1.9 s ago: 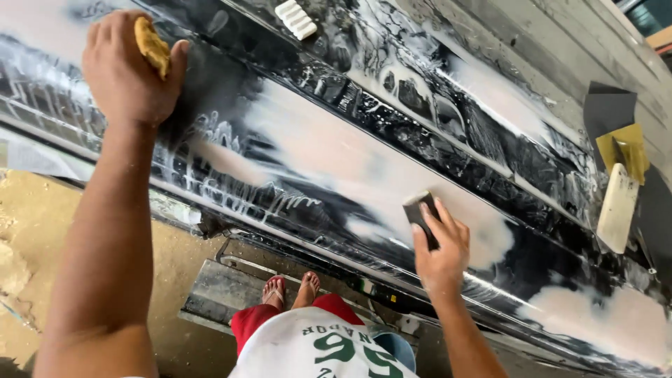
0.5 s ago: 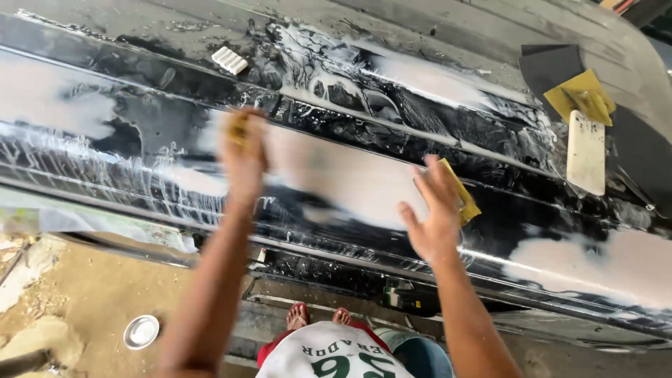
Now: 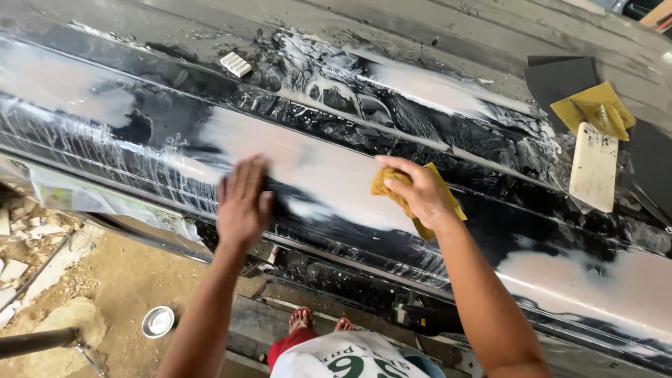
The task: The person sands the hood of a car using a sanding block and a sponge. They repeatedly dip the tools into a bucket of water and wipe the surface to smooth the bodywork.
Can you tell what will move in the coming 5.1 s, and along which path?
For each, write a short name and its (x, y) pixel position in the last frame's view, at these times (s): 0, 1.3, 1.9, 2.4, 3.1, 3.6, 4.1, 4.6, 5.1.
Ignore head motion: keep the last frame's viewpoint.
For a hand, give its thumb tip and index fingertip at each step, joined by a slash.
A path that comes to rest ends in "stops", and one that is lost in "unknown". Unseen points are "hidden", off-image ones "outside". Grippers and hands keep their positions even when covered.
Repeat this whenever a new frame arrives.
yellow sponge: (391, 183) (502, 179) (497, 183) (495, 177) (506, 157) (506, 166) stops
brown-gray sanding block: hidden (429, 195) (429, 195) (429, 195) (429, 195) (429, 195) (432, 208) (502, 125) hidden
yellow-backed black sandpaper sheet: (441, 203) (441, 203) (441, 203) (441, 203) (441, 203) (441, 203) (441, 203) (475, 280) outside
left hand: (271, 191)/(263, 160) (266, 165)/(244, 141) (305, 194)/(278, 171) (217, 153)/(175, 157) (370, 262)/(362, 244) (317, 266)/(300, 245) (413, 212)/(450, 192) (495, 137)/(502, 111) (495, 237)/(510, 221)
right hand: (385, 187)/(381, 161) (501, 175)/(507, 164) (498, 180)/(504, 166) (495, 175)/(501, 160) (514, 154)/(543, 131) (601, 201)/(610, 183) (492, 248)/(492, 230) (476, 297)/(478, 297) outside

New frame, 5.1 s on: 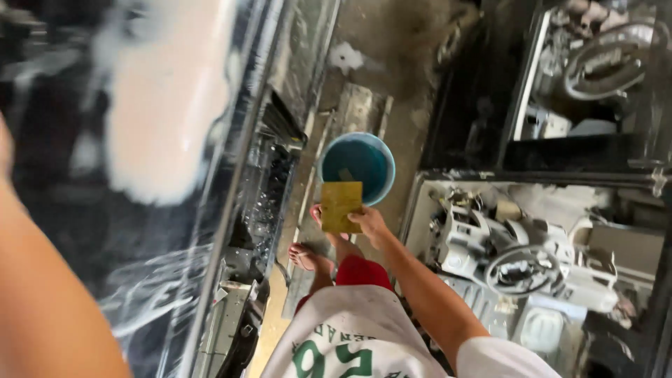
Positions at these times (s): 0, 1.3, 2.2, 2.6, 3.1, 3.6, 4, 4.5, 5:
yellow sponge: outside outside outside outside outside outside (191, 139) (177, 112) (178, 130)
yellow-backed black sandpaper sheet: (341, 207) (358, 156) (297, 181) (248, 206) (237, 260) (216, 248) (233, 188) (238, 146) (240, 149)
light gray sanding block: hidden (375, 157) (288, 179) (243, 202) hidden hidden hidden hidden hidden
left hand: (122, 154)/(85, 127) (359, 159)/(357, 165) (297, 184)/(299, 172) (270, 223)/(240, 201) outside outside (173, 157)/(173, 148) (168, 125)/(168, 126) (94, 123)/(106, 109)
right hand: (346, 216)/(347, 211) (374, 166)/(379, 160) (313, 190)/(324, 139) (256, 239)/(245, 233) (257, 246)/(214, 207) (230, 228)/(185, 201) (227, 159)/(197, 149) (235, 123)/(205, 115) (245, 120)/(211, 124)

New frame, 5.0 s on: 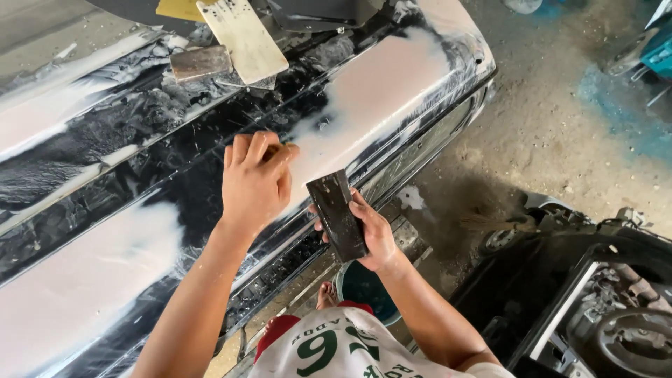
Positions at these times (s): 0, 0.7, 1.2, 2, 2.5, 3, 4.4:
yellow sponge: (305, 185) (297, 199) (295, 201) (298, 202) (301, 201) (301, 200) (297, 198)
yellow-backed black sandpaper sheet: (337, 216) (344, 226) stops
left hand: (280, 160)/(291, 157) (321, 207)/(314, 189) (320, 208)/(313, 192) (321, 214)/(315, 193) (323, 213)/(318, 194) (323, 210)/(317, 192) (314, 206)/(317, 194)
right hand: (350, 204)/(330, 194) (350, 218)/(333, 206) stops

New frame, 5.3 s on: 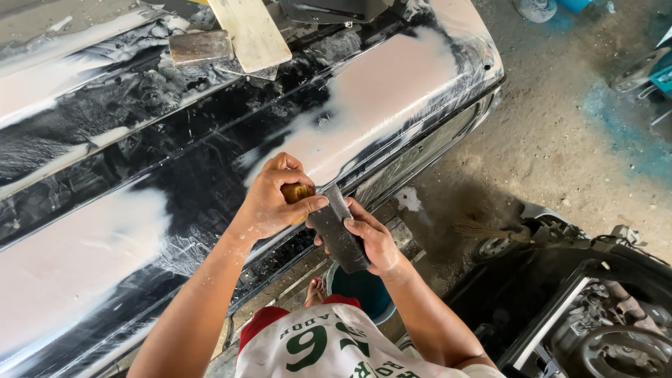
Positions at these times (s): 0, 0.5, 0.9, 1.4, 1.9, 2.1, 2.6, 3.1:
yellow sponge: (297, 193) (204, 155) (182, 142) (178, 147) (184, 145) stops
yellow-backed black sandpaper sheet: (338, 230) (335, 176) (261, 143) (248, 167) (326, 103) (214, 184) (325, 107) (214, 197)
left hand: (325, 201)/(315, 193) (219, 155)/(205, 146) (201, 147)/(181, 125) (190, 148)/(180, 137) (194, 146)/(181, 134) stops
right hand: (346, 222)/(328, 212) (337, 194)/(334, 178) (281, 147)/(273, 139) (282, 173)/(266, 175) (335, 117)/(329, 108) (267, 164)/(254, 156) (330, 121)/(328, 109) (212, 221)/(212, 203)

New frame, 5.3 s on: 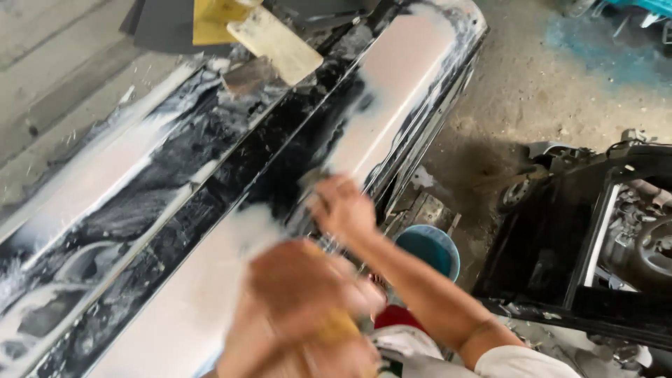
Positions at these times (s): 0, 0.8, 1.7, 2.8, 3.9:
yellow-backed black sandpaper sheet: (314, 183) (371, 153) (361, 192) (379, 164) (425, 101)
right hand: (318, 202)/(323, 188) (351, 170)/(361, 166) (363, 176)/(374, 179) (377, 161)/(384, 163) (416, 106)/(418, 109)

